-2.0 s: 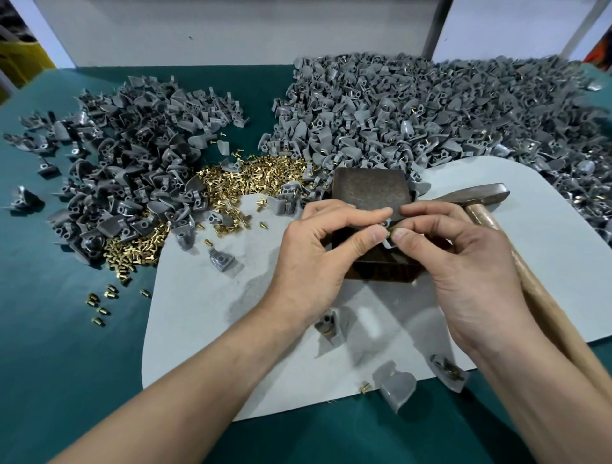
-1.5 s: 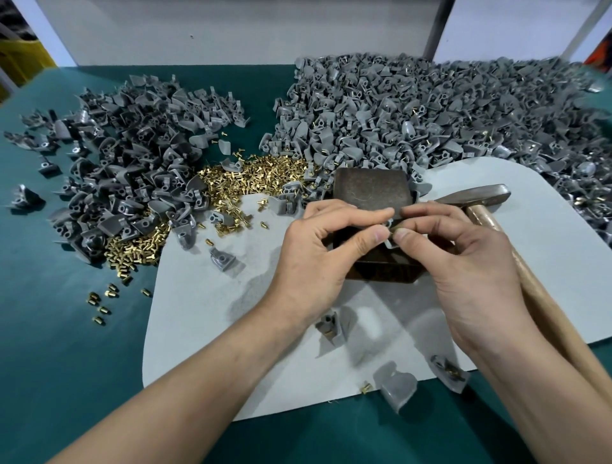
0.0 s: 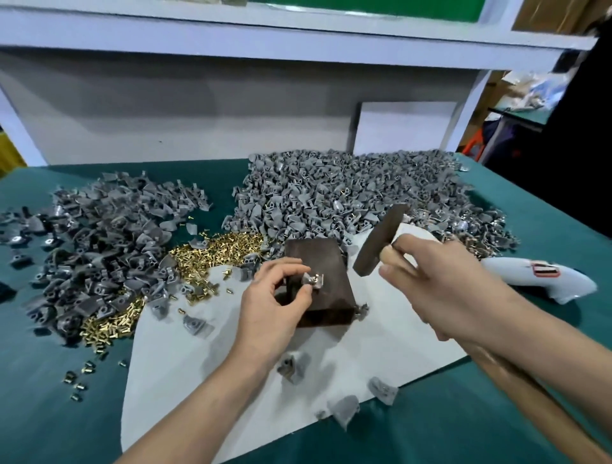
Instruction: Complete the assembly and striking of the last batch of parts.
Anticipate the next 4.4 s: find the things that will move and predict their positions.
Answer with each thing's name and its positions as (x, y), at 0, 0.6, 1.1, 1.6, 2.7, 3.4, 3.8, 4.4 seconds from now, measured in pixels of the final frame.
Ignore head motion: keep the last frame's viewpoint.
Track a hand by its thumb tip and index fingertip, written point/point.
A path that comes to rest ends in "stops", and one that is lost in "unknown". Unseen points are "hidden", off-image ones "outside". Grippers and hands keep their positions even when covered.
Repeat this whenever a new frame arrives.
wooden-handled hammer: (457, 330) (402, 337) (392, 312) (417, 318) (405, 318) (382, 311) (439, 320) (438, 314)
small grey plastic part: (314, 280) (314, 283) (317, 282) (337, 255) (348, 261) (330, 291) (360, 210) hidden
small brass rivet: (317, 278) (317, 279) (317, 279) (336, 246) (347, 252) (330, 290) hidden hidden
left hand: (310, 285)/(314, 272) (308, 284)/(314, 282) (310, 284)/(314, 282) (337, 250)/(331, 260) (335, 256)/(337, 264) (318, 293)/(317, 296) (353, 206)/(354, 206) (176, 218)/(186, 218)
right hand: (377, 262)/(400, 273) (323, 265)/(339, 273) (328, 249)/(359, 266) (380, 269)/(371, 280) (383, 271)/(371, 282) (348, 276)/(362, 281) (406, 282)/(400, 292) (403, 283)/(409, 269)

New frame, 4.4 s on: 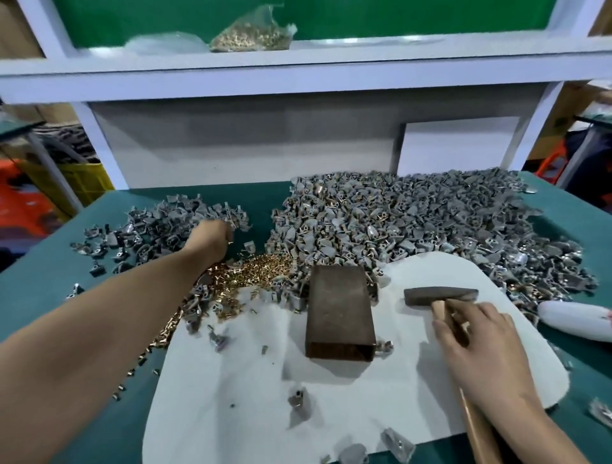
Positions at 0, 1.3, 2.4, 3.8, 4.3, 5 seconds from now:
small grey plastic part: hidden (349, 302) hidden hidden (341, 311) (343, 326)
small brass rivet: hidden hidden (361, 349) (394, 335) (357, 324) (345, 330)
left hand: (218, 239)/(227, 238) (332, 328)/(362, 306) (358, 348)/(364, 318) (385, 326)/(388, 312) (341, 318)/(358, 296) (339, 327)/(342, 312)
right hand: (436, 322)/(446, 306) (438, 321)/(443, 301) (375, 394)/(352, 359) (407, 352)/(394, 342) (353, 326)/(356, 329) (346, 328)/(343, 334)

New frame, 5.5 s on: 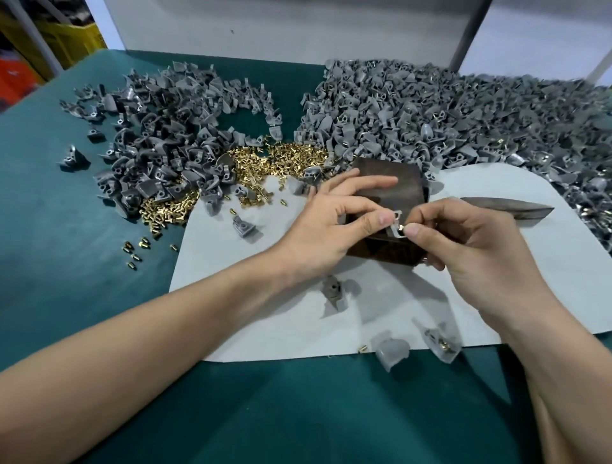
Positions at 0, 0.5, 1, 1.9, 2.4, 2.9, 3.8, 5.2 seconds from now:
wooden-handled hammer: (521, 292) (521, 292) (521, 292) (521, 292) (521, 292) (524, 301) (543, 292) (512, 283)
small grey plastic part: (396, 225) (396, 227) (397, 225) (396, 226) (396, 228) (386, 215) stops
small brass rivet: (402, 228) (400, 228) (400, 228) (398, 229) (401, 230) (387, 213) stops
left hand: (390, 214)/(400, 220) (388, 216)/(398, 221) (387, 216)/(398, 216) (385, 220)/(391, 212) (386, 220)/(394, 211) (381, 219)/(384, 208) (370, 219)/(369, 212) (372, 220)/(370, 215)
right hand: (398, 227)/(405, 233) (398, 231)/(406, 235) (398, 229)/(404, 233) (394, 231)/(397, 235) (411, 230)/(404, 220) (490, 259)/(514, 258) (444, 184)/(421, 190) (426, 167)/(418, 200)

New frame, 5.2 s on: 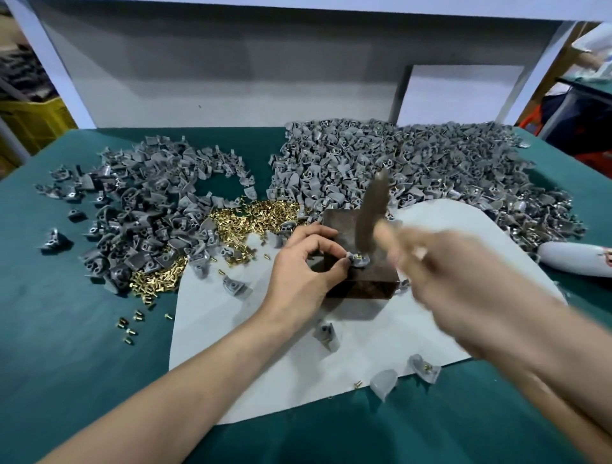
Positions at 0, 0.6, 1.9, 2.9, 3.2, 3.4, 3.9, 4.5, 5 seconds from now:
wooden-handled hammer: (454, 311) (467, 285) (462, 301) (457, 293) (445, 301) (447, 292) (453, 300) (503, 288) (452, 302)
small grey plastic part: (359, 259) (353, 246) (338, 257) (353, 255) (354, 254) (354, 254) (354, 254) (346, 250) (349, 254)
small brass rivet: (359, 257) hidden (338, 255) (355, 253) (355, 252) (355, 251) (354, 251) (344, 245) (347, 249)
left hand: (347, 263)/(345, 260) (348, 262)/(345, 265) (339, 262)/(338, 249) (344, 255)/(348, 252) (346, 256)/(345, 257) (345, 255)/(343, 259) (345, 258)/(343, 261) (341, 252)/(339, 257) (340, 253)/(340, 257)
right hand: (382, 225)/(381, 248) (395, 217)/(390, 233) (416, 233)/(398, 247) (404, 236)/(382, 231) (373, 231)/(371, 246) (373, 216)/(368, 233) (381, 220)/(376, 234) (447, 235)/(433, 221) (403, 245)/(402, 224)

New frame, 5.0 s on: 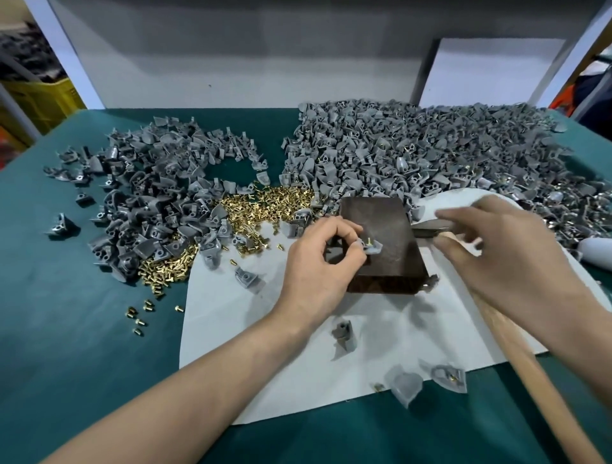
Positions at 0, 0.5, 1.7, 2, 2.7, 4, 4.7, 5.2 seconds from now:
small brass rivet: (369, 241) hidden (375, 243) (373, 245) (372, 245) (382, 249) stops
left hand: (361, 245)/(362, 250) (358, 249)/(359, 246) (364, 239)/(370, 245) (363, 241)/(367, 243) (368, 239)/(360, 238) (390, 261)/(380, 238) stops
right hand: (431, 239)/(430, 215) (356, 251)/(352, 236) (376, 239)/(377, 242) (373, 243)/(375, 246) (370, 246)/(373, 248) (384, 250)/(385, 248) stops

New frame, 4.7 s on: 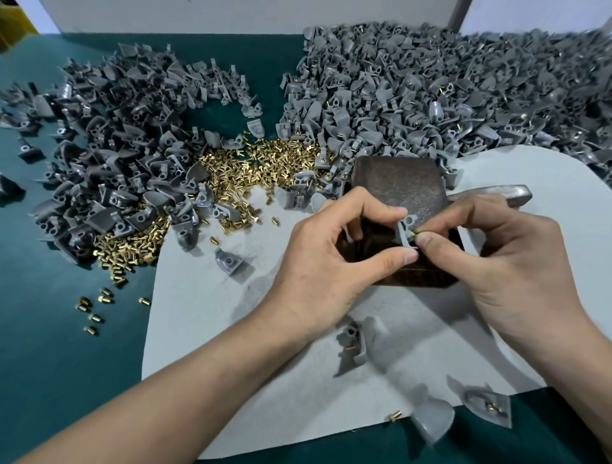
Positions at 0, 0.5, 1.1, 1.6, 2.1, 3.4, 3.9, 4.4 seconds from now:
wooden-handled hammer: (534, 284) (534, 284) (534, 284) (534, 284) (534, 284) (534, 284) (534, 284) (611, 310)
small grey plastic part: (406, 232) (406, 232) (407, 227) (406, 229) (404, 229) (404, 230) (403, 229) (394, 235)
small brass rivet: (412, 235) (411, 237) (414, 232) (412, 233) (412, 233) (410, 233) (412, 234) (399, 232)
left hand: (422, 253)/(411, 220) (421, 255)/(411, 223) (419, 249)/(409, 218) (417, 250)/(410, 223) (418, 250)/(409, 223) (415, 251)/(406, 226) (415, 251)/(403, 222) (394, 235)/(404, 212)
right hand: (414, 239)/(413, 234) (414, 241)/(409, 231) (413, 236)/(412, 231) (408, 241)/(417, 243) (412, 240)/(413, 242) (406, 241)/(414, 241) (459, 217)/(461, 194) (525, 265)/(531, 273)

